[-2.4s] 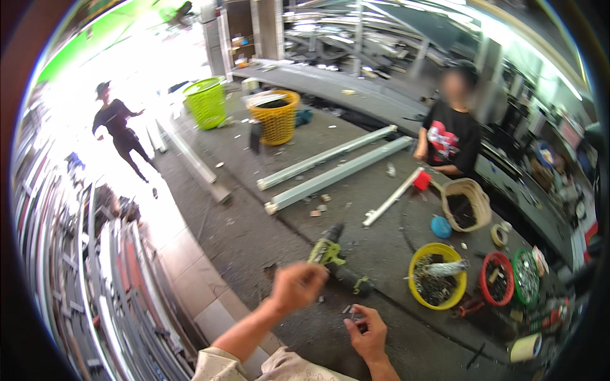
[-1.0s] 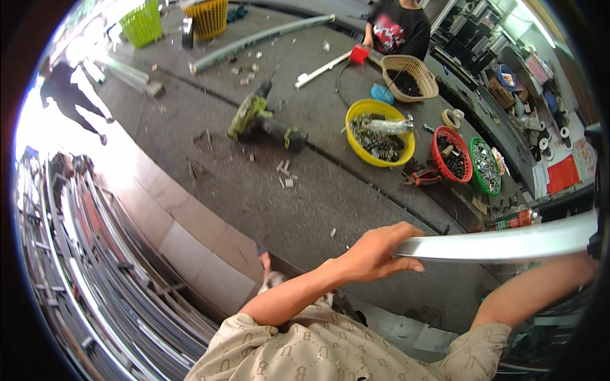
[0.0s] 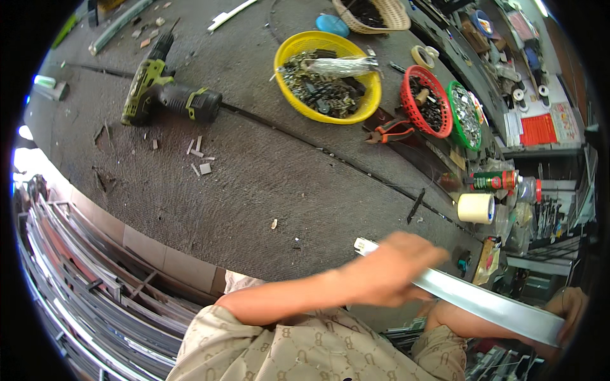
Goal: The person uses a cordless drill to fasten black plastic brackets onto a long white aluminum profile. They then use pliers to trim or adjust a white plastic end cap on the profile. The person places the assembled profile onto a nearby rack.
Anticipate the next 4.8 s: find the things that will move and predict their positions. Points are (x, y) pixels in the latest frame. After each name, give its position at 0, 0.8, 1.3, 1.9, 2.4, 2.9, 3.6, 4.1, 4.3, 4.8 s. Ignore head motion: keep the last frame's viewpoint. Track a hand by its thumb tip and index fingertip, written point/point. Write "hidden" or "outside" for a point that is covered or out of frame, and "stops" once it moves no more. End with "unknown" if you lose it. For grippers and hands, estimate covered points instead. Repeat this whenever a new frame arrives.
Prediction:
white aluminum profile: (472, 297) (479, 321) (496, 113) (156, 146) (229, 129) (233, 125) (232, 121) stops
white plastic end cap: (364, 247) (241, 185) (229, 179) stops
orange-handled pliers: (391, 132) (391, 132) (391, 132) (389, 170) (348, 302) (342, 292) (341, 285) (341, 288) (341, 288) (336, 282)
left hand: (419, 293)/(444, 255) (249, 197)/(254, 167) (318, 315)/(312, 245) (177, 127)/(180, 129) (259, 118)/(240, 123) (264, 121)/(239, 118) (266, 122)/(237, 117) (261, 117)/(244, 116) (263, 118)/(243, 118) (258, 116)/(241, 115)

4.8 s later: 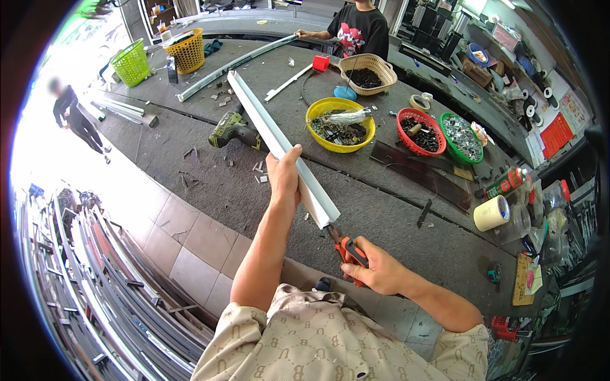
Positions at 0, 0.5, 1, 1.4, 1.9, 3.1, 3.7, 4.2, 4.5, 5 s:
white aluminum profile: (281, 150) (268, 142) (368, 131) (201, 160) (232, 197) (325, 217) (320, 206) (317, 195) (320, 186) (310, 154)
white plastic end cap: (278, 183) (278, 183) (278, 183) (274, 183) (367, 227) (414, 259) (420, 246) (424, 234) (417, 225) (409, 181)
orange-handled pliers: (348, 252) (374, 254) (405, 229) stops
left hand: (297, 146)/(288, 151) (287, 147)/(279, 148) (357, 195)/(354, 161) (218, 174)/(217, 175) (238, 205)/(258, 189) (374, 256)/(385, 236) (380, 233)/(402, 218) (379, 224)/(398, 212) (369, 208)/(389, 194) (344, 159)/(363, 146)
right hand: (344, 268)/(350, 261) (370, 268)/(377, 253) (399, 185)/(403, 171) (278, 189)/(277, 178) (376, 219)/(369, 222) (402, 252)/(411, 252) (414, 229)/(419, 237) (407, 230)/(417, 222) (442, 239)/(452, 211) (399, 242)/(407, 236)

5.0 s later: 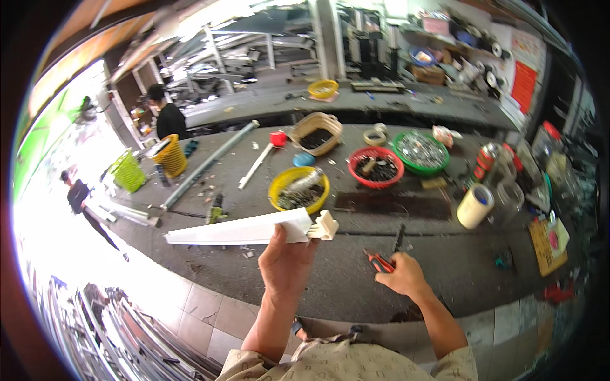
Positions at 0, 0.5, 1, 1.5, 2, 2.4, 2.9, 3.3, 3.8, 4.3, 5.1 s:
white aluminum profile: (244, 231) (205, 229) (198, 230) (198, 234) (201, 233) (226, 236) (197, 238) (155, 193) (181, 156) (199, 157) (198, 157)
white plastic end cap: (324, 227) (283, 204) (272, 211) (271, 213) (269, 217) (310, 223) (298, 286) (199, 276) hidden hidden hidden
orange-handled pliers: (379, 262) (493, 225) (304, 242) (489, 280) (359, 246) (409, 253) (393, 278) (373, 286) (365, 283) (371, 283) (372, 280)
left hand: (269, 228)/(283, 213) (227, 212)/(243, 200) (223, 211)/(241, 195) (225, 217)/(239, 200) (231, 220)/(245, 201) (268, 226)/(290, 206) (273, 274)/(283, 269) (199, 262)/(194, 258) (175, 205)/(170, 202) (185, 200)/(181, 194) (181, 197)/(180, 193)
right hand: (380, 273)/(390, 265) (450, 242)/(438, 219) (334, 252)/(340, 227) (390, 273)/(409, 225) (356, 270)/(360, 231) (348, 266)/(358, 243) (386, 292)/(394, 277) (374, 294)/(386, 282) (370, 288)/(385, 283) (376, 291)/(392, 287) (376, 289)/(392, 287)

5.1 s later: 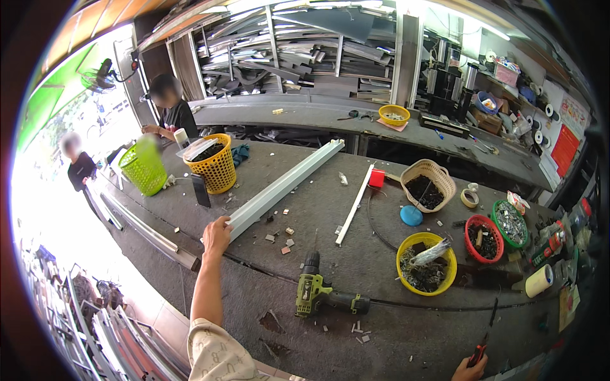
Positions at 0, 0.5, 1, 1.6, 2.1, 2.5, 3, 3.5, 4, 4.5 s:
white aluminum profile with printed label: (276, 185) (277, 183) (279, 176) (284, 180) (289, 183) (289, 183) (292, 181) (292, 180) (292, 180) (297, 179)
left hand: (230, 228)/(228, 221) (227, 224)/(222, 223) (221, 212)/(216, 211) (233, 213)/(224, 209) (239, 221)/(231, 215) (241, 221)/(232, 214) (244, 220)/(237, 214) (245, 219)/(238, 213) (246, 219)/(238, 213) (247, 226)/(239, 216)

